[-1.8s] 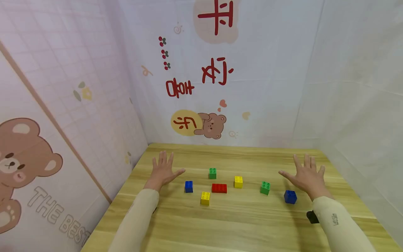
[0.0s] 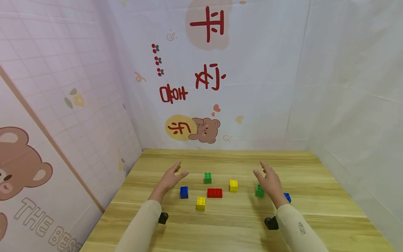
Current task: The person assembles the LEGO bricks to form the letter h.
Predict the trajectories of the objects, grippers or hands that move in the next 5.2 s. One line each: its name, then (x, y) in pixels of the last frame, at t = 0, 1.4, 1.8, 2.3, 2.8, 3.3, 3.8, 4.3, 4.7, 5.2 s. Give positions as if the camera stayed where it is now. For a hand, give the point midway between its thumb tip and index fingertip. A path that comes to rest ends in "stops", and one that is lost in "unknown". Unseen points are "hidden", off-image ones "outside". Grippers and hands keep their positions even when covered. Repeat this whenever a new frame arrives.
blue square brick: (184, 193) (184, 193) (184, 193) (184, 192) (184, 192) (184, 192) (184, 190) (190, 184) (196, 185) (202, 188)
left hand: (184, 167) (182, 186) (181, 191) (181, 193) (182, 193) (183, 193) (182, 190) (188, 184) (195, 185) (201, 189)
right hand: (258, 167) (218, 190) (209, 198) (202, 203) (201, 204) (201, 203) (206, 203) stops

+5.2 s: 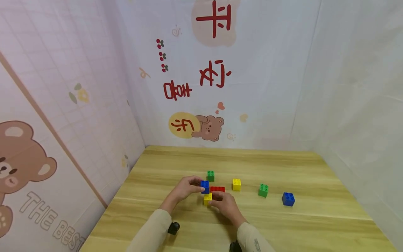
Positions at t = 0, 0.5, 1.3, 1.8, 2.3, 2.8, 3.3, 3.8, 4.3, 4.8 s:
left hand: (204, 187) (207, 192) (207, 194) (207, 193) (206, 193) (203, 192) (202, 184) (203, 173) (212, 166) (226, 162)
right hand: (209, 200) (209, 200) (209, 201) (208, 200) (208, 199) (211, 200) (223, 195) (230, 187) (244, 180) (268, 176)

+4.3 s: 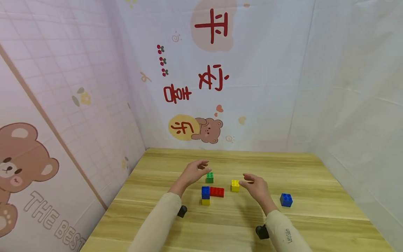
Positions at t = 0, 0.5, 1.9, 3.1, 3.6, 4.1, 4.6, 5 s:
blue square brick: (286, 200) (286, 200) (286, 200) (286, 196) (281, 194) (274, 188) (265, 185) (262, 187)
left hand: (210, 167) (224, 162) (260, 184) (263, 192) (260, 197) stops
right hand: (242, 180) (265, 176) (292, 191) (289, 198) (285, 195) (278, 190) (268, 186) (265, 188)

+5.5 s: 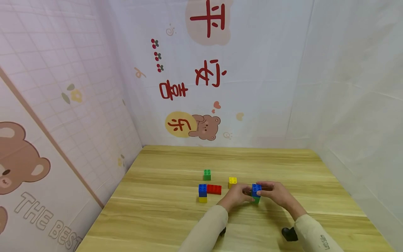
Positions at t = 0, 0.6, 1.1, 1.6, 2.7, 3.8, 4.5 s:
left hand: (256, 198) (256, 199) (256, 197) (252, 197) (244, 179) (222, 157) (209, 157)
right hand: (258, 189) (258, 189) (258, 188) (255, 188) (254, 179) (242, 170) (231, 170)

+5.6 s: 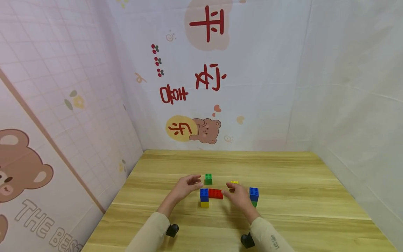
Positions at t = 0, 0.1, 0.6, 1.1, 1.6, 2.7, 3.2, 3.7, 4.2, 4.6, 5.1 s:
blue square brick: (204, 195) (204, 195) (204, 195) (204, 195) (205, 195) (208, 194) (212, 193) (216, 192) (221, 192) (227, 191) (233, 191)
yellow square brick: (205, 204) (205, 204) (204, 204) (204, 204) (205, 204) (208, 204) (212, 203) (216, 202) (221, 201) (227, 201) (232, 201)
long red brick: (215, 194) (215, 194) (215, 194) (215, 193) (216, 193) (217, 185) (222, 178) (230, 174) (238, 172) (242, 174) (249, 175)
left hand: (202, 181) (202, 184) (203, 193) (203, 194) (202, 194) (207, 195) (210, 195) (215, 194) (220, 193) (226, 192) (232, 192)
right hand: (224, 190) (223, 191) (221, 194) (220, 195) (219, 197) (222, 189) (228, 181) (237, 176) (246, 175) (250, 176) (256, 177)

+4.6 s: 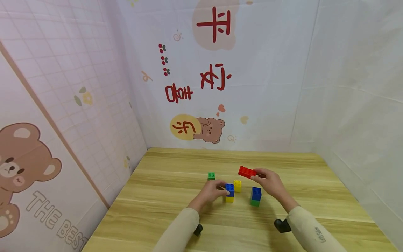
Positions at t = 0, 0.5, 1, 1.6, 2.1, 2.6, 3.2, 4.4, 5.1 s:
blue square brick: (230, 190) (236, 190) (242, 191) (247, 192) stops
yellow square brick: (230, 200) (235, 200) (241, 200) (245, 201) stops
long red brick: (247, 172) (253, 173) (253, 179) (253, 182) (251, 183) stops
left hand: (229, 191) (235, 190) (242, 192) (246, 194) (245, 189) (247, 187) (247, 189) (246, 194) (249, 190)
right hand: (253, 175) (260, 176) (260, 182) (259, 184) (257, 185) (256, 187) (257, 188) (257, 188) (259, 190)

